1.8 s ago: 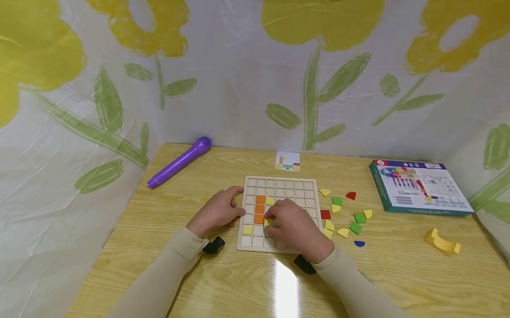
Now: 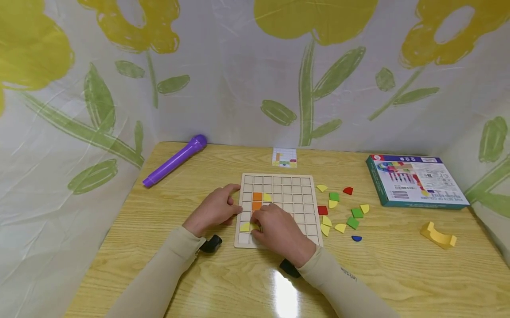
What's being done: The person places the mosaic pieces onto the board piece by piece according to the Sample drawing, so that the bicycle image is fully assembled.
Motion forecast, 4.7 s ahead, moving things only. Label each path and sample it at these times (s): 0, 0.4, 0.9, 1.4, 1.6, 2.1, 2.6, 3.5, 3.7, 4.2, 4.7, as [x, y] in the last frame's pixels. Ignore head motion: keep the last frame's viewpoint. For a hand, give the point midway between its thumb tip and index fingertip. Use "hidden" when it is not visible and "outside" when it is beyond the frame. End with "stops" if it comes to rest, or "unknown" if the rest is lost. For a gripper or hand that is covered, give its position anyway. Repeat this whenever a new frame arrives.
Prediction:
yellow quarter-circle tile: [325, 230] [325, 230] [325, 230] [325, 230] [325, 230] [325, 228] [327, 225] [245, 235] stops
right hand: [249, 227] [263, 221] [310, 215] [329, 224] [325, 227] [316, 229] [319, 226] [240, 235] stops

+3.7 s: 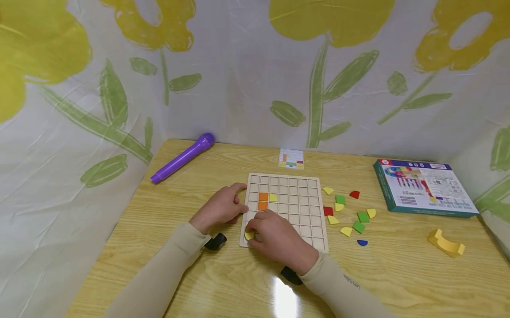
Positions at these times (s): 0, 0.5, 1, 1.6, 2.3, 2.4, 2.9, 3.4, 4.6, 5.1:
yellow quarter-circle tile: [339, 207] [339, 207] [339, 207] [339, 207] [339, 207] [339, 207] [339, 207] [339, 206] [339, 212] [305, 216]
right hand: [244, 235] [244, 236] [244, 235] [259, 227] [333, 224] [338, 225] [341, 222] [329, 208] [329, 213] [295, 218]

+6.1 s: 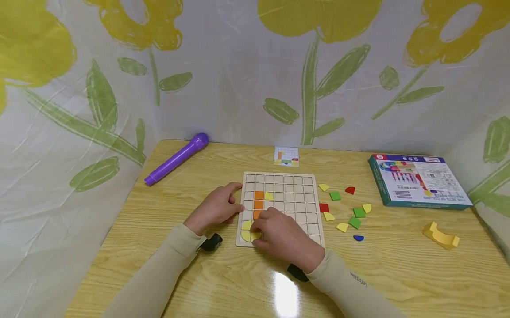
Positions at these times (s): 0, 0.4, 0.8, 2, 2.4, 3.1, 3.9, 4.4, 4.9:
green square tile: [355, 223] [355, 223] [355, 223] [355, 223] [355, 221] [328, 216] [272, 224] stops
right hand: [249, 236] [252, 235] [252, 234] [349, 223] [345, 223] [319, 216] [266, 223] [263, 225] [262, 225]

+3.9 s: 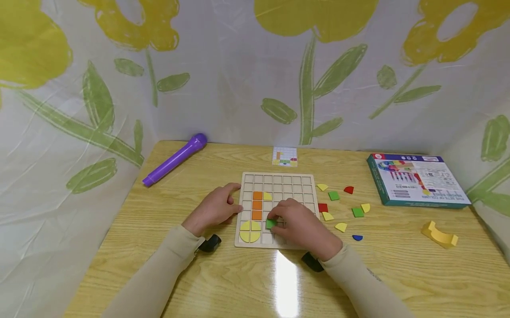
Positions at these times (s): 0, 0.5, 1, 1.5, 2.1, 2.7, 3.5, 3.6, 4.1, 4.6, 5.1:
green square tile: [334, 195] [334, 195] [334, 195] [334, 195] [334, 195] [334, 196] [334, 196] [334, 197] [334, 197] [309, 208] [283, 224]
right hand: [265, 224] [262, 226] [261, 226] [261, 226] [262, 224] [302, 206] [326, 196] [326, 196] [326, 198] [303, 208] [278, 223]

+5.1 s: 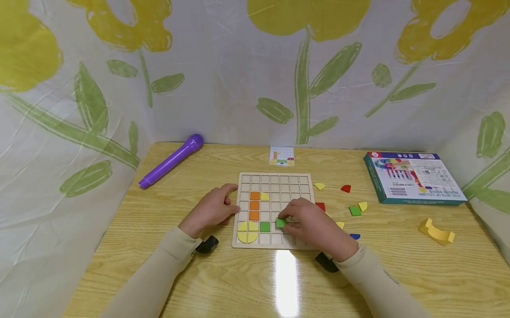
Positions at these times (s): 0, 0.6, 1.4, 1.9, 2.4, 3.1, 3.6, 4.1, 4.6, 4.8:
green square tile: [355, 210] [355, 210] [355, 210] [355, 210] [355, 210] [356, 209] [356, 211] [355, 210] [332, 209] [318, 211]
right hand: [276, 223] [271, 226] [271, 227] [271, 226] [287, 215] [342, 210] [345, 211] [344, 211] [323, 211] [310, 211]

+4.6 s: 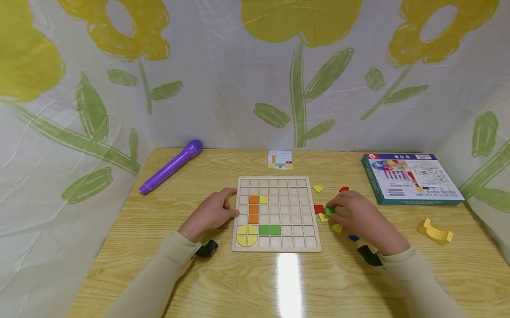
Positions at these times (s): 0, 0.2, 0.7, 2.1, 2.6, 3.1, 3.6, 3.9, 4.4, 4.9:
green square tile: [330, 211] [317, 213] [292, 222] [286, 230] stops
red quarter-circle tile: [344, 189] [344, 189] [344, 189] [344, 189] [344, 189] [344, 189] [344, 189] [344, 190] [343, 190] [331, 198]
right hand: [321, 212] [309, 213] [285, 224] [279, 229] [279, 229] [294, 214] [332, 190] [336, 189] [334, 192] [323, 199]

